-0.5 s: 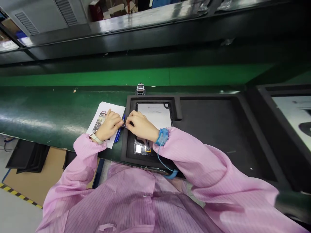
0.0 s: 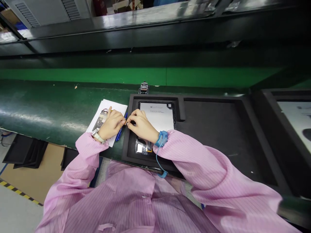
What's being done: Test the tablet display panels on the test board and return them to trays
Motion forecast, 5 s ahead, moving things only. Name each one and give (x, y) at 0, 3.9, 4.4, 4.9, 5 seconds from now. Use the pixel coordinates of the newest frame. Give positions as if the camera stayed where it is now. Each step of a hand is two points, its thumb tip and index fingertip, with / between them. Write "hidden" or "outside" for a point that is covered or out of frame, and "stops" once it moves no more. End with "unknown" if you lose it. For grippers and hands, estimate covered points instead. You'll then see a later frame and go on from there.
black foam tray: (197, 135) hidden (75, 159) stops
tablet display panel: (156, 127) (118, 51) stops
black foam tray: (291, 136) (291, 136) (291, 136) outside outside
tablet display panel: (299, 126) (299, 126) (299, 126) outside outside

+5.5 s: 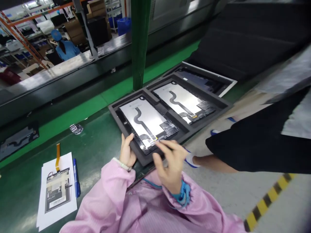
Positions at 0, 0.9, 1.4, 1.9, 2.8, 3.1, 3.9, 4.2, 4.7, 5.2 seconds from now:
black foam tray: (166, 115) (126, 145) (119, 153) (115, 153) (120, 152) (124, 150) (122, 144) stops
tablet display panel: (144, 122) (99, 157) (103, 160) (101, 162) (104, 162) (106, 160) (100, 159) (102, 158) (104, 153) (104, 153)
tablet display panel: (184, 101) (136, 132) (122, 125) (123, 130) (132, 130) (137, 129) (141, 130) stops
blue marker pen: (76, 177) (76, 177) (76, 177) (76, 177) (76, 177) (76, 177) (76, 177) (76, 177) (75, 181) (116, 180)
blue pen cap: (78, 190) (78, 190) (78, 190) (78, 190) (78, 190) (78, 190) (78, 190) (78, 190) (72, 194) (105, 199)
test board's orange flex cable: (58, 157) (58, 157) (58, 157) (58, 157) (58, 157) (58, 157) (61, 155) (56, 160) (64, 157) (64, 157)
left hand: (134, 133)/(130, 130) (79, 174)/(78, 165) (88, 180)/(81, 167) (90, 183)/(82, 170) (90, 183)/(82, 169) (89, 181)/(83, 168) (63, 162)/(58, 157) (60, 164)/(55, 161) (77, 188)/(78, 189) (112, 201)/(120, 207)
right hand: (156, 151)/(158, 140) (156, 151)/(176, 138) (90, 139)/(79, 131) (81, 134)/(77, 126) (82, 133)/(80, 130) (86, 133)/(82, 124) (94, 158)/(92, 136) (99, 151)/(98, 135) (99, 146)/(96, 135) (103, 190)/(113, 198)

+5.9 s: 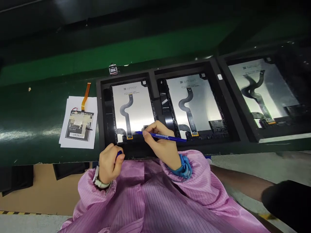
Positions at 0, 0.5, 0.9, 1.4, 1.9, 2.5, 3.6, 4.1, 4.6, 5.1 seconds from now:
blue marker pen: (162, 137) (158, 136) (269, 126) (248, 120) (277, 137) (174, 165) (96, 130) stops
blue pen cap: (120, 153) (118, 153) (117, 152) (117, 147) (128, 157) (145, 172) (95, 132) stops
test board's orange flex cable: (86, 96) (86, 96) (86, 96) (86, 96) (86, 96) (86, 96) (85, 95) (80, 93) (91, 104) (107, 115)
left hand: (122, 154)/(123, 158) (121, 154)/(121, 159) (119, 152)/(120, 155) (118, 148)/(119, 151) unknown
right hand: (143, 131)/(147, 137) (144, 130)/(151, 139) (220, 110)/(226, 112) (214, 117)/(225, 127) (241, 127)/(235, 138) (149, 163)/(140, 163) (124, 114)/(123, 97) (121, 101)/(123, 92) (112, 116)/(118, 120) (109, 116)/(113, 121)

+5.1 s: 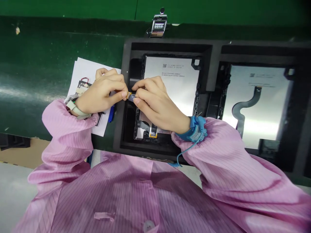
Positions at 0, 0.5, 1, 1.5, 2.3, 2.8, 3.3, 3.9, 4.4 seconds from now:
tablet display panel: (169, 98) (169, 98) (170, 99) (169, 99) (165, 103) (164, 98) (202, 94) (109, 96) (135, 82)
test board's orange flex cable: (126, 95) (127, 97) (123, 96) (119, 95) (102, 90) stops
clear protective film: hidden hidden hidden hidden hidden hidden (205, 94) (110, 96) (135, 77)
left hand: (131, 93)/(122, 101) (133, 94)/(124, 102) (137, 96)/(123, 103) (133, 95)/(124, 99) (97, 123)/(100, 112) (137, 138)/(141, 124) (116, 119)/(133, 110) (82, 83)/(85, 56) (78, 93)/(110, 80)
right hand: (133, 99)/(134, 106) (134, 99)/(134, 106) (133, 99)/(134, 106) (131, 101)/(132, 103) (182, 135)/(184, 119) (177, 111)/(186, 101) (213, 143)/(220, 84) (104, 176)/(101, 113) (155, 150)/(177, 96)

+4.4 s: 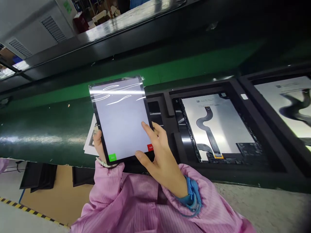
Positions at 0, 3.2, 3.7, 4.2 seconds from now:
tablet display panel: (124, 120) (131, 126) (133, 119) (135, 118)
clear protective film: (123, 118) (119, 117) (153, 126) (162, 128)
left hand: (97, 128)/(112, 121) (109, 129)/(112, 119) (106, 127)/(118, 117) (107, 127)/(116, 118)
right hand: (133, 151)/(139, 124) (114, 76)/(118, 85) (137, 96)/(124, 89) (172, 103)/(184, 100)

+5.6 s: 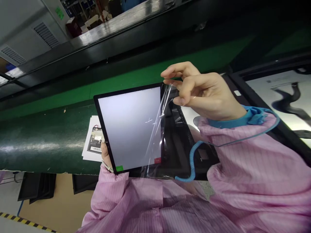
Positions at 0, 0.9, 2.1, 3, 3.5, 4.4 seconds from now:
tablet display panel: (132, 128) (145, 131) hidden (143, 135) stops
test board's orange flex cable: (105, 127) (105, 127) (105, 127) (107, 135) (109, 134) (104, 116)
left hand: (103, 140)/(110, 131) (154, 127)/(149, 106) (107, 153)/(107, 144) (112, 133)/(112, 139) (115, 133)/(115, 138) (137, 148)/(127, 129)
right hand: (168, 103)/(182, 106) (135, 93)/(141, 93) unknown

